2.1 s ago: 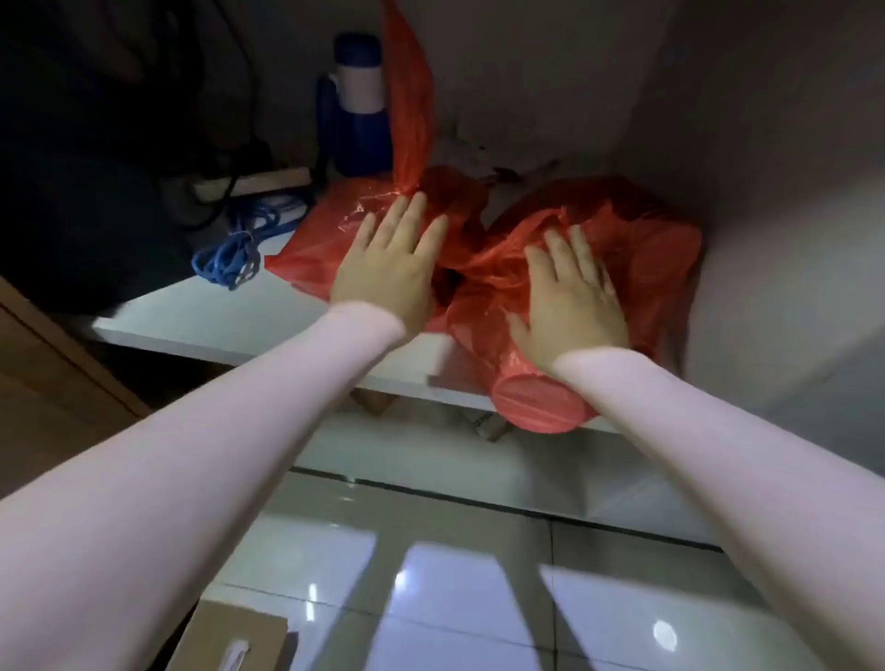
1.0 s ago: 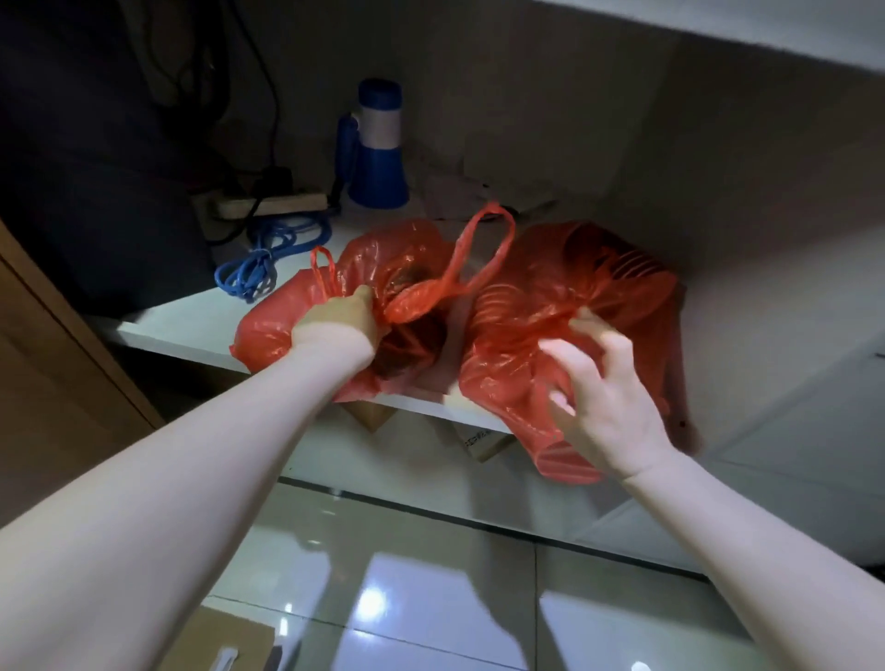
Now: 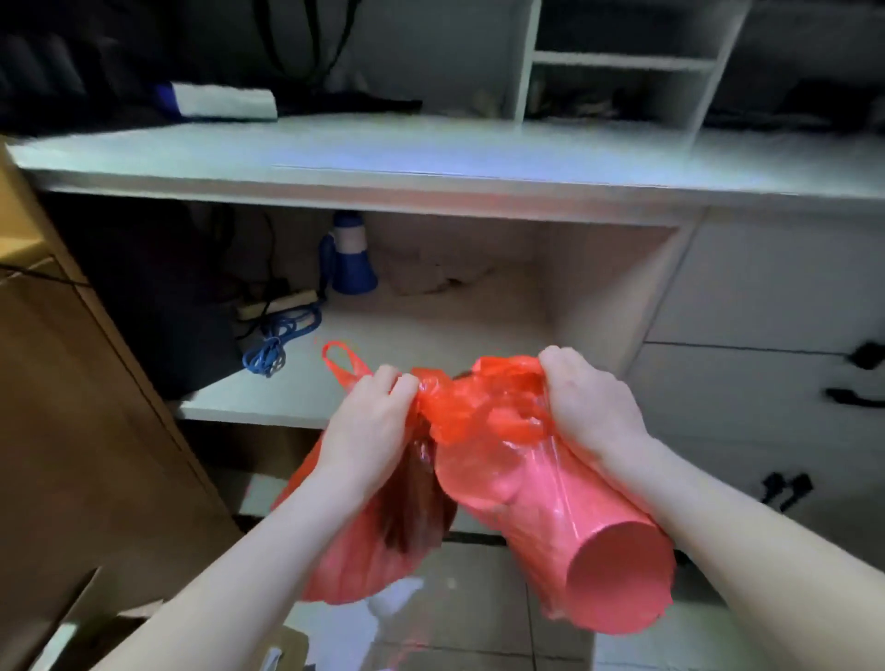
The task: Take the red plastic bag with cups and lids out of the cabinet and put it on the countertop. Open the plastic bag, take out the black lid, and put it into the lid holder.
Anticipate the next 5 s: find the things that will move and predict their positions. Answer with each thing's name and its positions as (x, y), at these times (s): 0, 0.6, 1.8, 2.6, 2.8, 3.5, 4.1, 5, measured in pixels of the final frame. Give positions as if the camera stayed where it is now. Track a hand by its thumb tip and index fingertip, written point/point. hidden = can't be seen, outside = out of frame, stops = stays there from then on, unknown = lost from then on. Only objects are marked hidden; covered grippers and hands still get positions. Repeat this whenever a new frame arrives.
red plastic bag of lids: (371, 505) (633, 445) outside outside outside outside outside outside
red plastic bag of cups: (553, 491) outside hidden outside outside outside outside outside
left hand: (407, 405)/(406, 397) (795, 353)/(837, 299) outside outside outside outside outside outside
right hand: (548, 371)/(546, 374) outside unknown

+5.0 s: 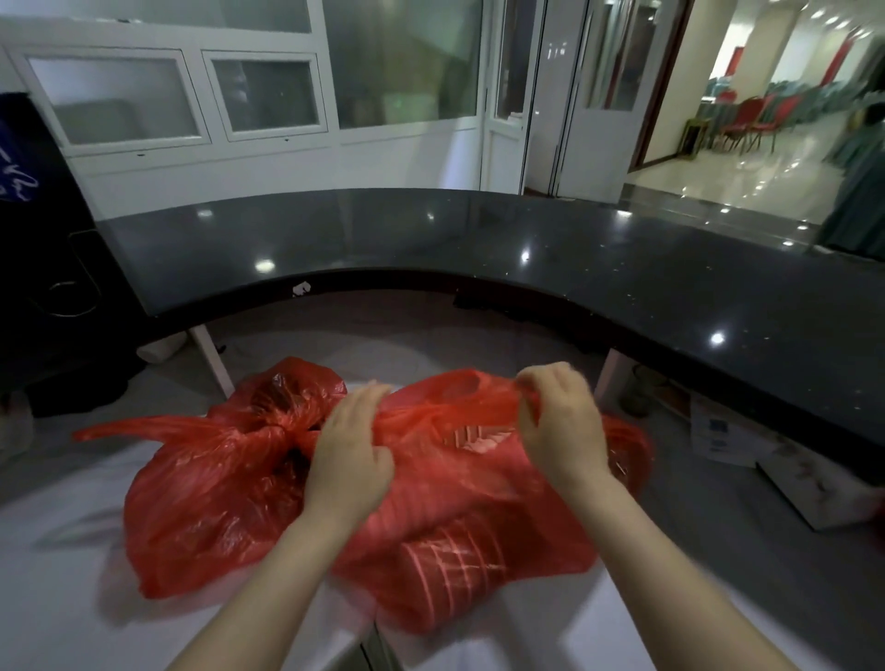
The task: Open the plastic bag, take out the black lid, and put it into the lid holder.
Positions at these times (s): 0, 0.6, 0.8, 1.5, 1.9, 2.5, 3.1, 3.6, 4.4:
red plastic bag of lids: (228, 477) (228, 477) (228, 477) (219, 482) (244, 470) (256, 478) (234, 472) (250, 469) (262, 471)
red plastic bag of cups: (484, 491) (490, 501) (488, 512) (447, 495) stops
left hand: (373, 445)/(386, 384) (428, 512)/(427, 434) (406, 535)/(409, 535) (204, 592)/(240, 549) (179, 504)/(212, 465) (120, 536)/(140, 515) (184, 446)/(178, 416) (173, 430)/(174, 434) (191, 450)/(163, 477)
right hand: (523, 399)/(516, 382) (526, 437)/(535, 384) (466, 476)/(457, 434) (336, 496)/(326, 478) (295, 449)/(272, 440) (296, 427)/(296, 409) (270, 390)/(272, 388) (276, 395)/(314, 386) (300, 366)/(288, 362)

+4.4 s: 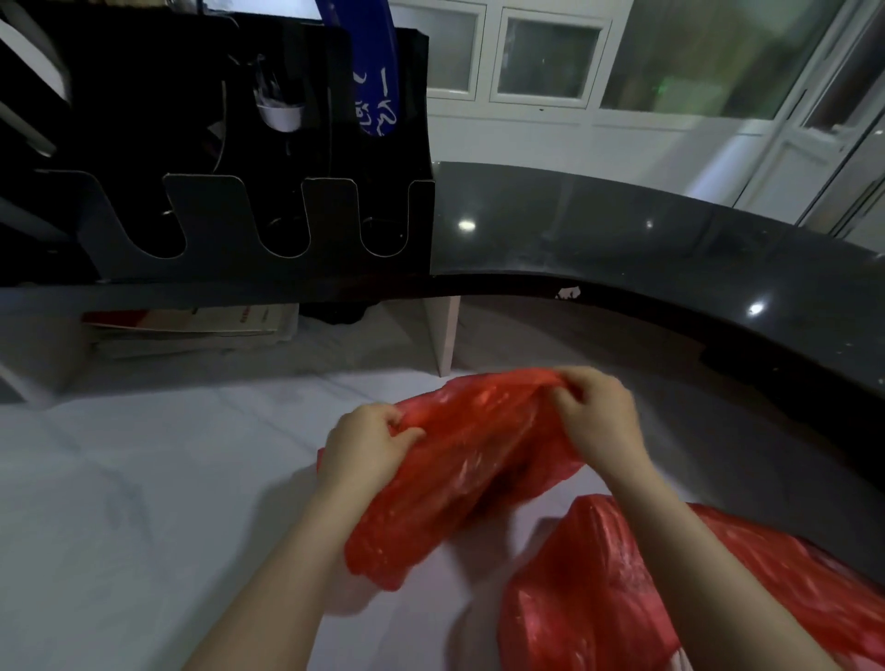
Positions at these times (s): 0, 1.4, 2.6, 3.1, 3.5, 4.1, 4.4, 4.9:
red plastic bag of lids: (459, 463) (445, 497) (455, 475) (453, 466) (463, 454) (454, 463) (445, 475) (439, 484)
left hand: (421, 423)/(395, 441) (326, 494)/(361, 429) (442, 462)/(408, 370) (420, 407)/(399, 362) (410, 412)/(402, 372) (378, 405)/(394, 388) (438, 455)/(446, 445) (430, 504)/(418, 453)
right hand: (552, 387)/(540, 375) (555, 511)/(589, 445) (480, 421)/(507, 366) (512, 389)/(507, 403) (509, 388)/(534, 366) (516, 399)/(509, 403) (504, 410)/(507, 400) (482, 453)/(505, 411)

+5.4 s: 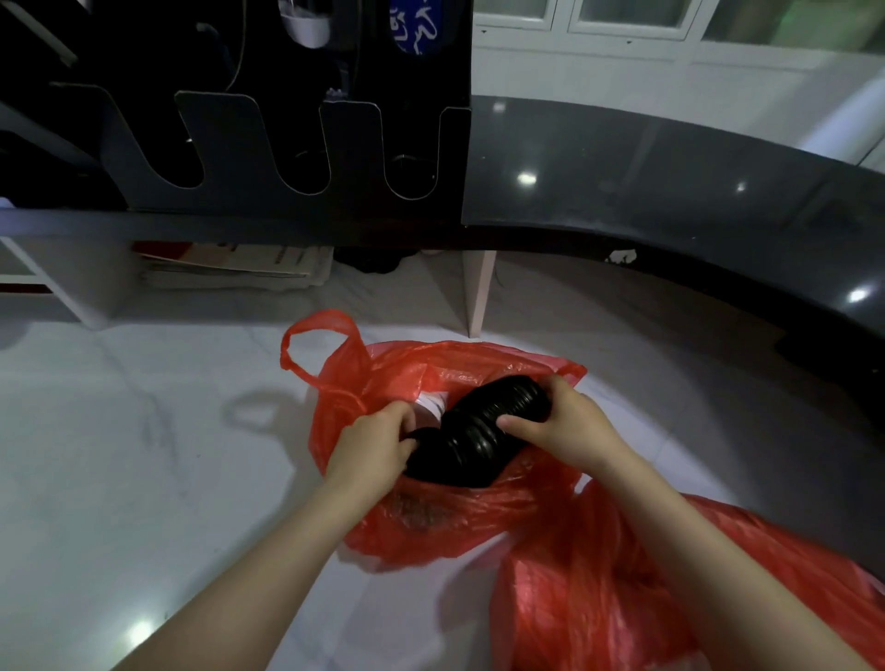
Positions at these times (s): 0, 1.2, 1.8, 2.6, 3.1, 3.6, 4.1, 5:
tall stack of black lids: (484, 429) (489, 409) (522, 352) (534, 335) (556, 313) (543, 324) (470, 267) outside
few loose black lids: hidden (392, 420) (404, 363) (417, 266) (437, 225) (433, 275) stops
left hand: (412, 439)/(411, 430) (466, 442)/(474, 391) (494, 405)/(506, 342) (542, 380)/(526, 282) (575, 369)/(603, 247) (547, 365)/(558, 275) (449, 295)/(437, 207) (400, 81)/(401, 16)
right hand: (498, 416)/(533, 385) (509, 401)/(537, 413) (585, 341)/(578, 332) (568, 344)/(530, 322) (594, 332)/(537, 306) (582, 338)/(536, 318) (466, 314)/(565, 223) (422, 32)/outside

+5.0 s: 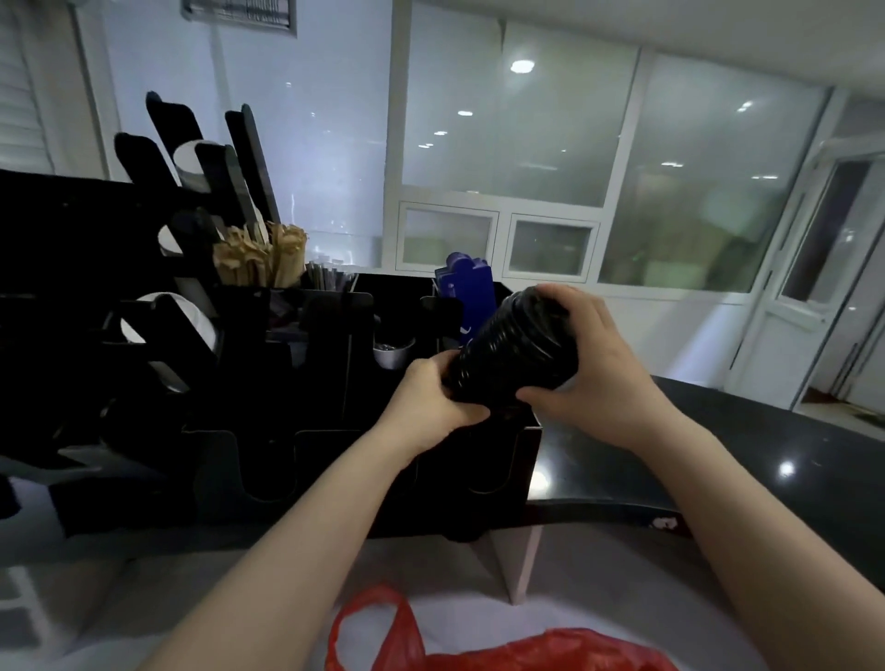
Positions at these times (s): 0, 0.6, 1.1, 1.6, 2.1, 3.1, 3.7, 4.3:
tall stack of black lids: (512, 350) (497, 360) (502, 360) (491, 411) (491, 418) stops
few loose black lids: (465, 529) (465, 529) (465, 529) (465, 529) (465, 529) (460, 517) (444, 516) (443, 588)
left hand: (489, 412)/(482, 363) (491, 416)/(463, 375) (492, 412)/(449, 356) (483, 442)/(429, 371) (414, 516)/(424, 470) (298, 653)/(306, 589) (297, 665)/(305, 612) (342, 653)/(352, 605)
right hand: (521, 394)/(530, 288) (509, 386)/(496, 304) (515, 386)/(503, 305) (492, 430)/(473, 355) (484, 434)/(483, 355) (438, 580)/(437, 527) (427, 548)/(438, 503) (418, 626)/(425, 573)

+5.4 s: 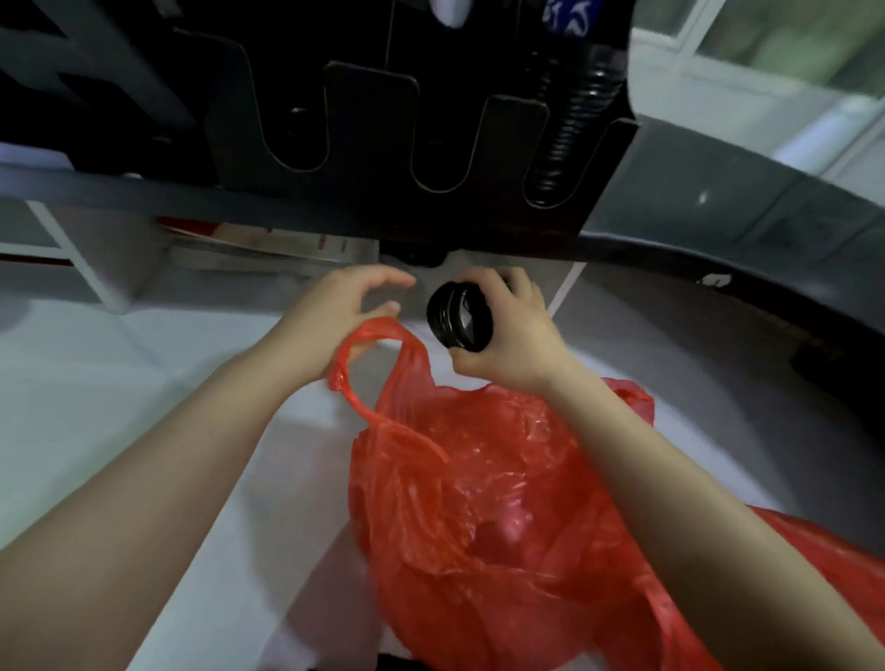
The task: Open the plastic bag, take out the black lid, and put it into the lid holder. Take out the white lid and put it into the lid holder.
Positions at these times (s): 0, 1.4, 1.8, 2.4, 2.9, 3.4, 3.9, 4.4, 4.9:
red plastic bag of lids: (491, 519) (491, 519) (491, 519) (491, 519) (511, 518) (484, 465) stops
few loose black lids: (459, 317) outside (581, 26) (597, 23) stops
stack of white lids: (508, 428) (508, 428) (508, 428) (508, 428) (482, 433) (456, 438) (436, 429) (469, 385) (396, 312)
left hand: (400, 304)/(420, 274) (492, 102)/(518, 58) (475, 122)/(504, 87) (457, 276)/(494, 256) (528, 565)/(541, 495) (462, 465)/(448, 376) (426, 458)/(405, 366) (448, 400)/(416, 336) (393, 284)/(333, 271)
right hand: (456, 352)/(457, 279) (563, 39)/outside (546, 76)/outside (571, 262)/(579, 195) (573, 507)/(561, 491) (461, 489)/(489, 390) (443, 452)/(453, 371) (484, 388)/(505, 339) (373, 367)/(430, 278)

